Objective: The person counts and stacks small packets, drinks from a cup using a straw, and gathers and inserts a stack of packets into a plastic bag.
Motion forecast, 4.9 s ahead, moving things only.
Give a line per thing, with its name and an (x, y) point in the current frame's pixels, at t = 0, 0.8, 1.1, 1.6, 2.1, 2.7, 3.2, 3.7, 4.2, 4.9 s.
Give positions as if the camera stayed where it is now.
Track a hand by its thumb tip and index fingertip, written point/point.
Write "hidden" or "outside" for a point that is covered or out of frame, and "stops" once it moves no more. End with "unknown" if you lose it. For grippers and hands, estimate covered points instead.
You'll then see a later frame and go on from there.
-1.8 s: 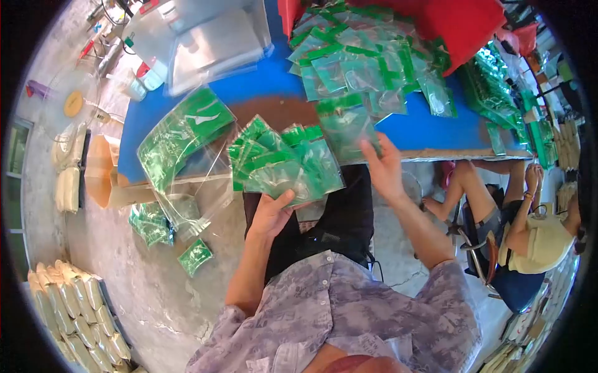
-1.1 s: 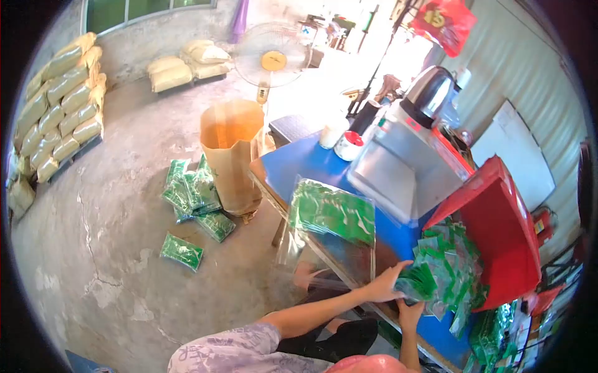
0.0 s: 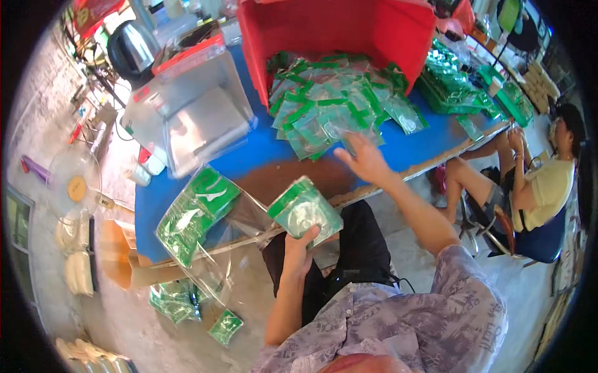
thick stack of green-topped packets: (306, 212) (309, 219) (304, 218) (307, 220) (306, 224) (294, 225) (291, 226) (297, 235) (299, 227) (290, 227)
small green-topped clear packet: (341, 126) (337, 145) (326, 195) hidden hidden hidden hidden hidden hidden hidden
small green-topped clear packet: (366, 135) (366, 135) (366, 135) (363, 168) (316, 206) hidden hidden hidden hidden hidden
small green-topped clear packet: (308, 131) (308, 131) (308, 131) (308, 131) (308, 131) (306, 202) hidden hidden hidden hidden
small green-topped clear packet: hidden hidden (319, 149) (319, 149) (319, 149) (319, 149) (319, 149) (322, 185) hidden hidden
small green-topped clear packet: hidden hidden (337, 123) (337, 123) (337, 123) (337, 123) (337, 123) (337, 123) (328, 149) (303, 203)
left hand: (318, 227)/(310, 213) (314, 240)/(306, 227) (312, 241)/(304, 229) (314, 239)/(308, 227) (313, 237)/(309, 226) (305, 243)/(296, 231) (301, 247)/(293, 232) (299, 264)/(300, 240) (305, 253)/(302, 232) (297, 250)/(292, 235)
right hand: (334, 160)/(344, 133) (334, 170)/(333, 154) (333, 197)/(331, 194) (373, 185)/(366, 173) (330, 242)/(317, 228) (308, 180)/(304, 173) (306, 177)/(300, 163) (347, 190)/(346, 186) (336, 177)/(335, 163) (293, 173)/(289, 165)

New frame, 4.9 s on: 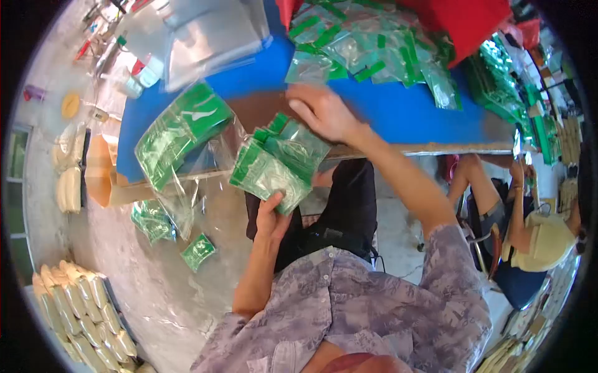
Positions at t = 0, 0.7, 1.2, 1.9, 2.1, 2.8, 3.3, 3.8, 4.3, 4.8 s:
thick stack of green-topped packets: (278, 166) (281, 168) (278, 170) (273, 102) (273, 112) (280, 104) (281, 65) (277, 79) (288, 88) (293, 92)
small green-topped clear packet: (309, 69) (303, 151) hidden hidden hidden hidden hidden hidden hidden hidden
left hand: (279, 195)/(278, 175) (281, 199)/(282, 176) (269, 203)/(278, 175) (284, 148)/(269, 113) (283, 141)/(244, 86) (237, 127)/(210, 96) (77, 76)/(81, 76) (122, 35)/(124, 36) (156, 19)/(155, 18) (155, 14)/(155, 15)
right hand: (296, 106)/(294, 96) (329, 130)/(328, 100) (364, 115)/(362, 109) (304, 147)/(316, 76) (287, 145)/(299, 89) (276, 137)/(290, 99) (271, 91)/(292, 68) (270, 84)/(275, 90) (280, 92)/(286, 100) (282, 97)/(293, 105)

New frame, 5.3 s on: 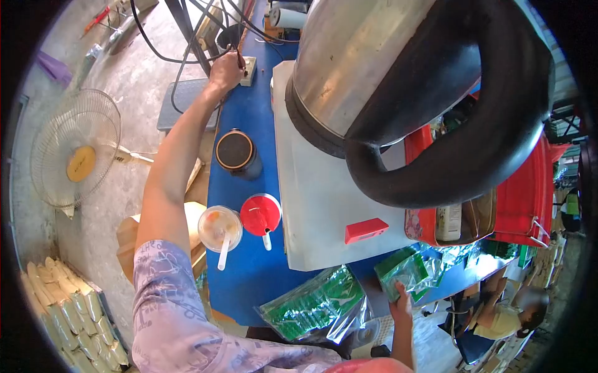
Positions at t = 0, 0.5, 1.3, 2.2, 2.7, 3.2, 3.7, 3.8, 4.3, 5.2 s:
thick stack of green-topped packets: (402, 272) (398, 272) (412, 315) (422, 296) (422, 300) (421, 298) (421, 298) (421, 297) (414, 305) (411, 301)
left hand: (240, 67)/(242, 65) (251, 57)/(250, 46) (283, 357)/(280, 354) outside outside outside outside outside (406, 317)/(399, 299) (406, 319)/(407, 298)
right hand: (398, 284)/(396, 279) (394, 280)/(391, 270) (406, 331)/(414, 304) (410, 308)/(428, 290) (410, 311)/(429, 295) (409, 310)/(427, 295) (409, 309)/(427, 295) (409, 309)/(426, 294) (404, 315)/(421, 298) (397, 309)/(405, 298)

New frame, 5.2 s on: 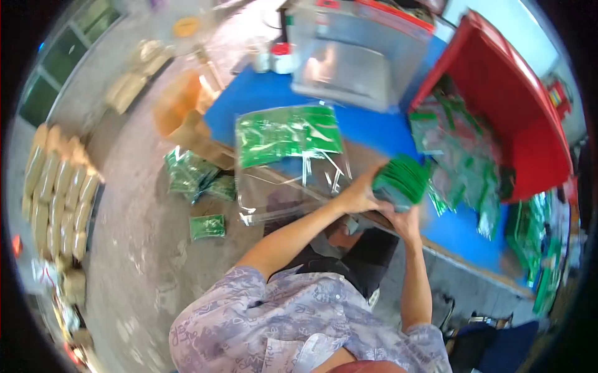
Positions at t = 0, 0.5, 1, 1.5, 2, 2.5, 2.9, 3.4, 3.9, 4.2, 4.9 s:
thick stack of green-topped packets: (400, 184) (401, 202) (380, 214) (417, 196) (409, 235) (377, 225) (382, 222) (370, 224) (339, 220) (336, 206) (352, 165)
large clear plastic bag of green packets: (292, 154) (292, 154) (292, 154) (292, 154) (292, 154) (292, 154) (292, 154) (297, 150) (308, 151) (313, 152) (340, 154)
left hand: (391, 212)/(392, 161) (390, 235)/(398, 191) (377, 234)/(384, 206) (393, 222)/(395, 196) (389, 238)/(400, 202) (357, 207)/(360, 185) (291, 204)/(306, 174) (298, 188)/(300, 178) (324, 168)/(324, 163) (340, 162)/(344, 156) (371, 146)/(372, 141)
right hand: (382, 206)/(393, 187) (384, 232)/(395, 205) (402, 226)/(394, 206) (410, 218)/(423, 193) (401, 248)/(459, 211) (366, 244)/(388, 204) (395, 216)/(385, 211) (379, 217)/(375, 208) (340, 209)/(336, 201) (336, 190)/(328, 189) (378, 147)/(343, 139)

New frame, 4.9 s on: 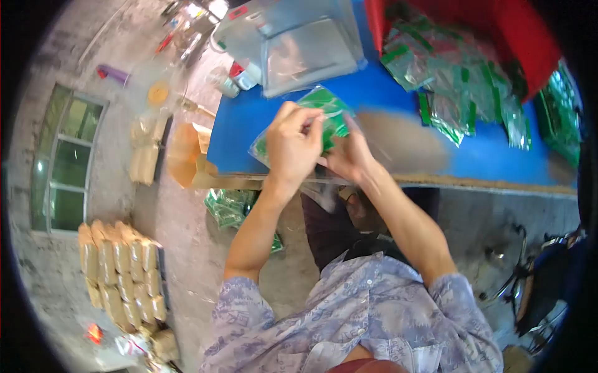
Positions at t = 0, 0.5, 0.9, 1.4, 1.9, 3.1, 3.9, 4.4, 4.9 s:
thick stack of green-topped packets: (329, 140) (308, 154) (298, 154) (315, 154) (320, 161) (323, 155) (322, 158) (331, 157) (324, 152)
large clear plastic bag of green packets: (313, 135) (323, 140) (326, 146) (335, 144) (342, 148) (344, 150) (348, 153) (354, 155) (349, 149)
left hand: (322, 116)/(321, 111) (284, 144)/(283, 125) (296, 137)/(294, 126) (311, 118)/(307, 103) (305, 136)/(305, 116) (305, 132)/(306, 116) (320, 104)/(317, 109) (341, 112)/(331, 105) (336, 117)/(317, 92)
right hand: (344, 111)/(309, 121) (318, 130)/(308, 133) (312, 112)/(288, 124) (354, 112)/(360, 127) (410, 213)/(417, 224) (416, 355)/(427, 344) (386, 173)/(388, 170) (362, 155)/(374, 133) (332, 189)/(334, 180)

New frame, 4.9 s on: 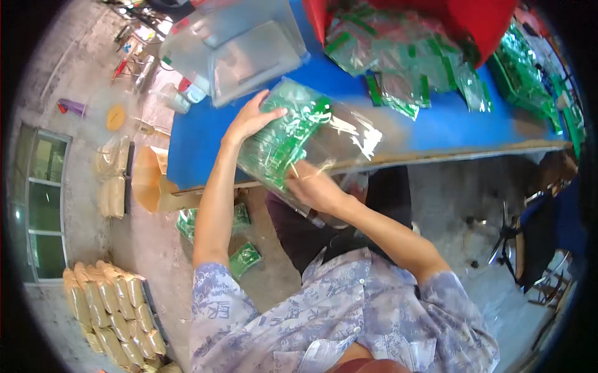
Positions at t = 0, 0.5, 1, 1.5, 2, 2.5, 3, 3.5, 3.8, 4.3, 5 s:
thick stack of green-topped packets: (276, 149) (272, 135) (237, 137) (231, 138) stops
large clear plastic bag of green packets: (301, 142) (296, 135) (255, 142) (244, 146) stops
thin stack of green-topped packets: hidden hidden hidden hidden (373, 162) (349, 173) (332, 168) (313, 171) (321, 169) (340, 167) (329, 166)
small green-topped clear packet: hidden hidden (334, 96) (334, 96) (334, 96) (334, 96) (334, 96) (328, 103) (325, 165) hidden hidden
small green-topped clear packet: hidden hidden hidden hidden (378, 94) (378, 94) (378, 94) (378, 94) (376, 93) (347, 159) hidden
small green-topped clear packet: hidden hidden hidden hidden (422, 98) (422, 98) (422, 98) (422, 98) (422, 98) (409, 110) (342, 158)
left hand: (284, 113)/(264, 92) (315, 121)/(294, 92) (277, 133)/(258, 105) (344, 181)/(340, 182) (346, 170)/(357, 171) (354, 188)/(352, 177) (334, 180)/(333, 171) (323, 183)/(319, 172) (328, 185)/(325, 176) (344, 185)/(344, 175) (336, 185)/(334, 174)
right hand: (291, 185)/(291, 176) (370, 97)/(374, 67) (378, 71)/(392, 42) (382, 69)/(392, 53) (387, 179)/(368, 166) (373, 199)/(367, 153) (399, 153)/(402, 140) (337, 126)/(336, 107) (350, 108)/(361, 94) (398, 136)/(406, 120) (352, 124)/(362, 118)

